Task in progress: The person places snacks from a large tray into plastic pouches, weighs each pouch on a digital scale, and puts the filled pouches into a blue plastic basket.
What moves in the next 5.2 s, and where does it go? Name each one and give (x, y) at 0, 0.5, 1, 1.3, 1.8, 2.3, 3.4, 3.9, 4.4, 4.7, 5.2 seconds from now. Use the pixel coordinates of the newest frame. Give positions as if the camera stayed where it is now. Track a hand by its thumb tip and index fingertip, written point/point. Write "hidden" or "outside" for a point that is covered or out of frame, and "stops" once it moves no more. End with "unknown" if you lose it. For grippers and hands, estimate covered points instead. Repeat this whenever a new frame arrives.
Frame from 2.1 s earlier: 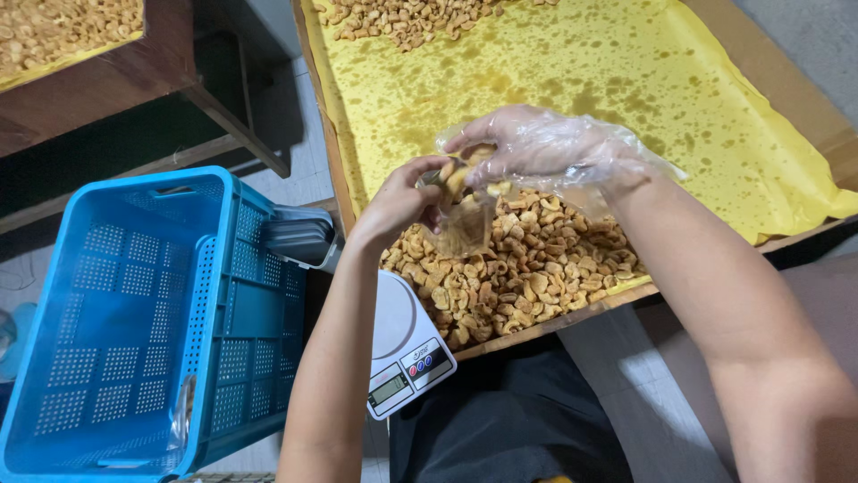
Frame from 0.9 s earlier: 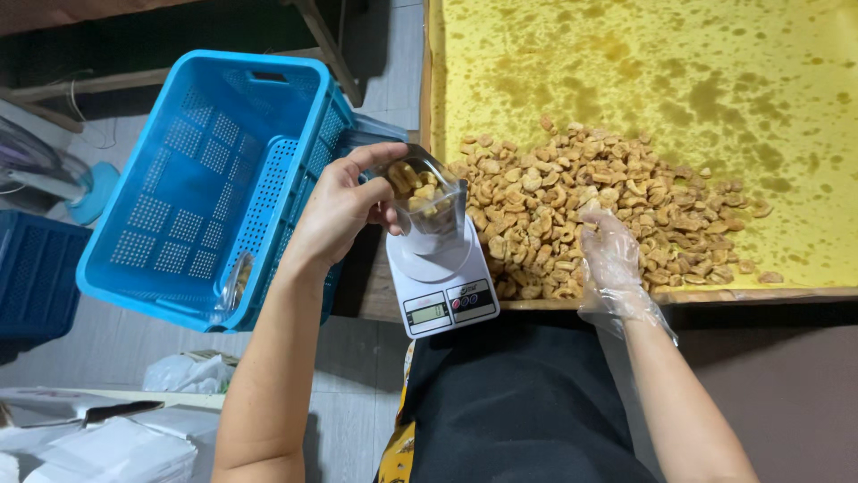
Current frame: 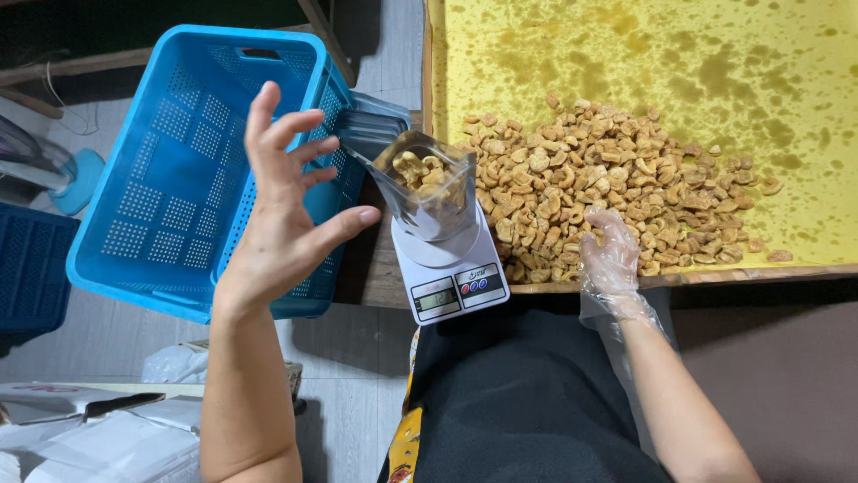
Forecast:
clear and silver plastic pouch: (429, 188) (448, 165) (499, 99) (512, 132) (494, 72) (485, 90) (507, 113) (542, 129) (526, 255) (525, 330) (519, 339)
left hand: (376, 218)/(316, 125) (421, 141)/(414, 132) (456, 42)/(429, 50) (492, 64)/(481, 53) (522, 139)/(457, 71) (502, 147)/(446, 83) (515, 175)/(465, 96) (525, 167)/(486, 5) (522, 193)/(497, 189) (519, 263)/(496, 263) (512, 264)/(497, 254)
right hand: (589, 236)/(591, 218) (521, 246)/(512, 238) (568, 177)/(548, 151) (571, 187)/(545, 170) (576, 163)/(553, 162) (501, 239)/(505, 257) (621, 154)/(611, 168) (559, 193)/(513, 182) (635, 204)/(592, 182) (535, 241)/(524, 237) (527, 263)/(527, 210)

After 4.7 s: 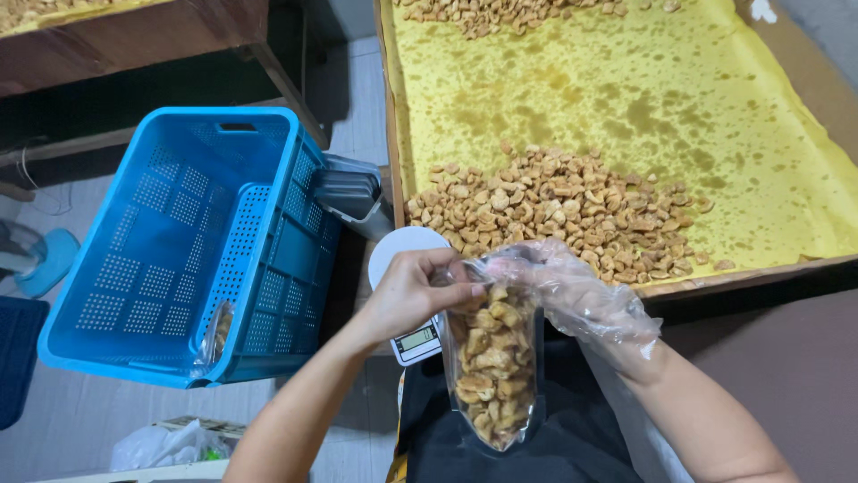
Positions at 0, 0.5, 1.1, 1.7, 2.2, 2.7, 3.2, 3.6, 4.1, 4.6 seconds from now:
clear and silver plastic pouch: (493, 352) (489, 360) (489, 364) (494, 357) (431, 355) (129, 216) (260, 292) (278, 288) (237, 287) (237, 287)
left hand: (481, 290)/(462, 293) (475, 291)/(461, 284) (482, 277)/(487, 270) (439, 300)/(433, 290) (399, 295)/(408, 303) (115, 215)/(124, 189) (250, 288)/(250, 271) (261, 288)/(240, 277) (349, 202)/(359, 217) (340, 213)/(344, 222)
right hand: (491, 269)/(485, 268) (487, 289)/(484, 243) (499, 277)/(488, 278) (510, 271)/(500, 272) (418, 275)/(408, 276) (150, 187)/(95, 169) (247, 267)/(240, 270) (224, 229)/(214, 224) (440, 187)/(440, 178) (502, 205)/(497, 197)

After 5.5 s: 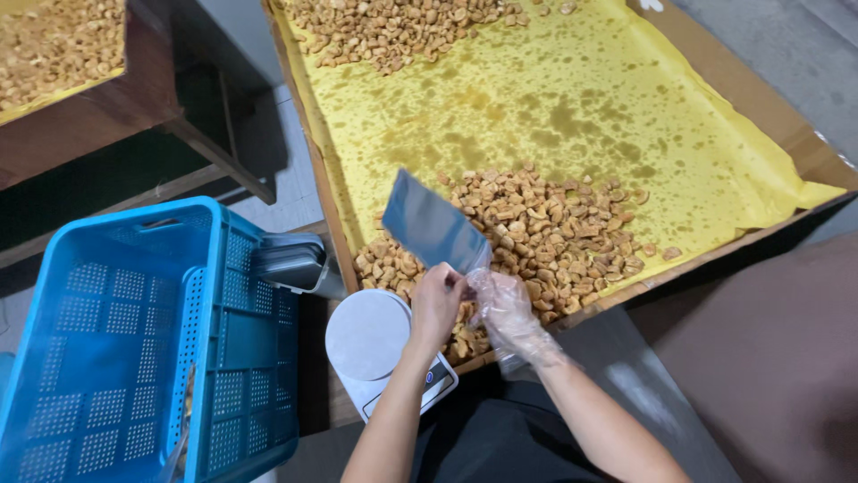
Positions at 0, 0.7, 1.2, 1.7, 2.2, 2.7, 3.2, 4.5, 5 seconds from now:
clear and silver plastic pouch: (434, 225) (453, 254) (440, 248) (445, 251) (456, 269) (453, 265) (476, 259) (383, 237) (377, 233)
left hand: (468, 284)/(461, 289) (475, 285)/(480, 279) (438, 277)/(427, 226) (427, 270)/(405, 234) (386, 271)/(381, 266) (397, 249)/(393, 251) (391, 259)/(398, 266) (358, 258)/(366, 218) (357, 259)/(361, 215)
right hand: (475, 278)/(463, 284) (485, 285)/(478, 284) (466, 269)/(465, 261) (455, 257)/(458, 234) (509, 274)/(503, 260) (496, 279)/(486, 270) (538, 254)/(543, 252) (427, 296)/(409, 257) (464, 289)/(440, 258)

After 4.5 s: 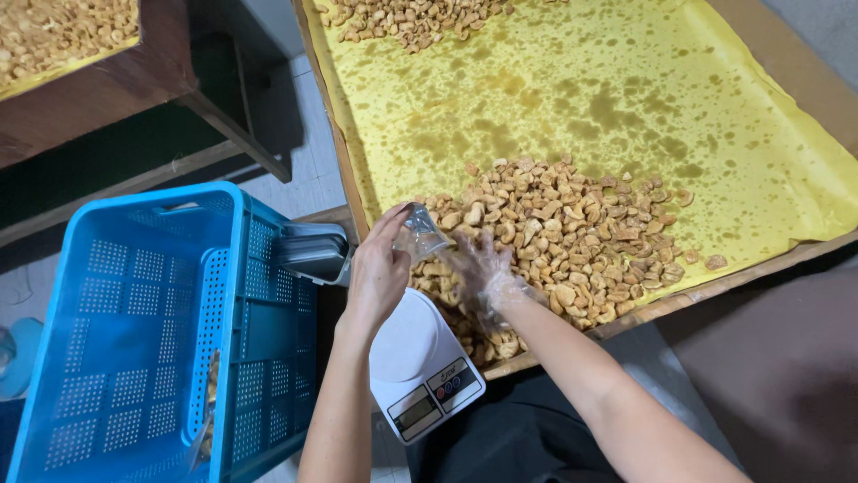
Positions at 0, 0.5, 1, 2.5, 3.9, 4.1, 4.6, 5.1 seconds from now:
clear and silver plastic pouch: (420, 235) (412, 229) (494, 241) (486, 225) (481, 235) (487, 234) (497, 232) (501, 242)
left hand: (392, 256)/(402, 213) (390, 256)/(395, 208) (489, 240)/(484, 196) (465, 248)/(471, 194) (457, 242)/(460, 195) (473, 235)/(472, 192) (477, 227)/(476, 185) (480, 229)/(482, 192)
right hand: (457, 293)/(440, 250) (497, 289)/(472, 253) (542, 114)/(512, 102) (744, 126)/(655, 100) (560, 176)/(545, 183) (526, 142)/(507, 161) (511, 113)/(489, 130) (485, 148)/(480, 159)

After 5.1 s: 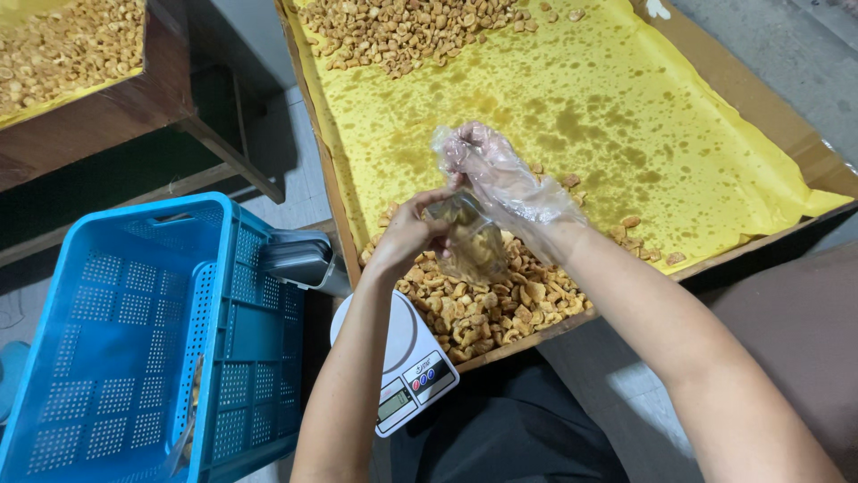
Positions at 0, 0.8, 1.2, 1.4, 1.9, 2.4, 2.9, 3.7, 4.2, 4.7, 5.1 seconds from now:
clear and silver plastic pouch: (471, 239) (422, 264) (430, 261) (445, 253) (475, 234) (469, 237) (460, 246) (429, 255) (442, 247) (468, 250) (467, 249)
left hand: (451, 226)/(453, 194) (400, 267)/(407, 233) (406, 266)/(415, 232) (418, 258)/(426, 216) (455, 232)/(455, 192) (453, 226)/(455, 194) (446, 240)/(455, 203) (409, 252)/(417, 217) (416, 261)/(429, 214) (443, 243)/(447, 210) (440, 239)/(446, 205)
right hand: (445, 144)/(444, 157) (611, 234)/(650, 221) (540, 252)/(551, 242) (546, 235)/(549, 229) (471, 162)/(457, 144) (448, 168)/(437, 158) (442, 165)/(440, 158) (536, 272)/(546, 240) (529, 256)/(526, 238) (444, 214)/(433, 193) (443, 208)/(429, 188)

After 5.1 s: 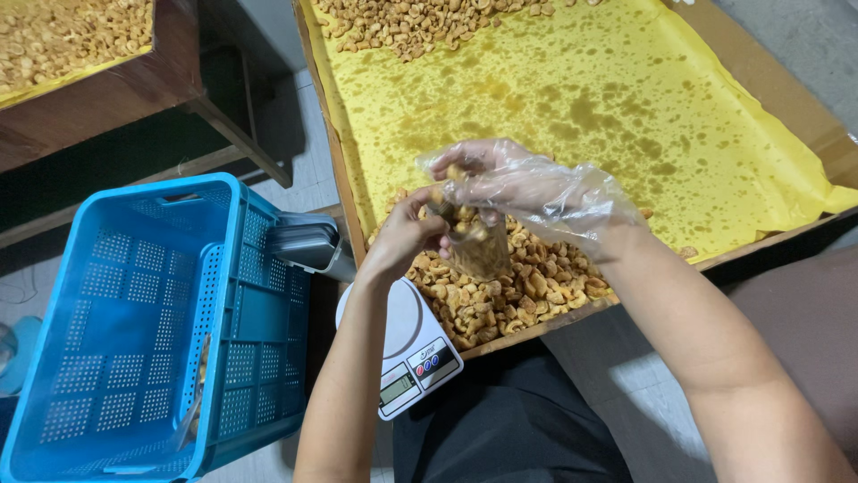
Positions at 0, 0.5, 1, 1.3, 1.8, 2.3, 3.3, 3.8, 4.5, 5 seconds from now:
clear and silver plastic pouch: (473, 236) (458, 233) (453, 239) (436, 245) (375, 264) (351, 289) (348, 292) (365, 274) (415, 174) (419, 221)
left hand: (446, 225)/(454, 191) (437, 241)/(451, 203) (426, 238)/(446, 203) (409, 242)/(426, 202) (336, 278)/(341, 234) (310, 295)/(308, 266) (292, 355)/(215, 325) (339, 266)/(333, 251) (424, 232)/(351, 143) (446, 270)/(404, 218)
right hand: (450, 192)/(436, 172) (470, 144)/(463, 128) (472, 163)/(468, 133) (514, 218)/(517, 209) (566, 236)/(563, 221) (556, 252)/(557, 241) (566, 253)/(565, 237) (559, 252)/(562, 240) (478, 246)/(469, 211) (652, 199)/(648, 190)

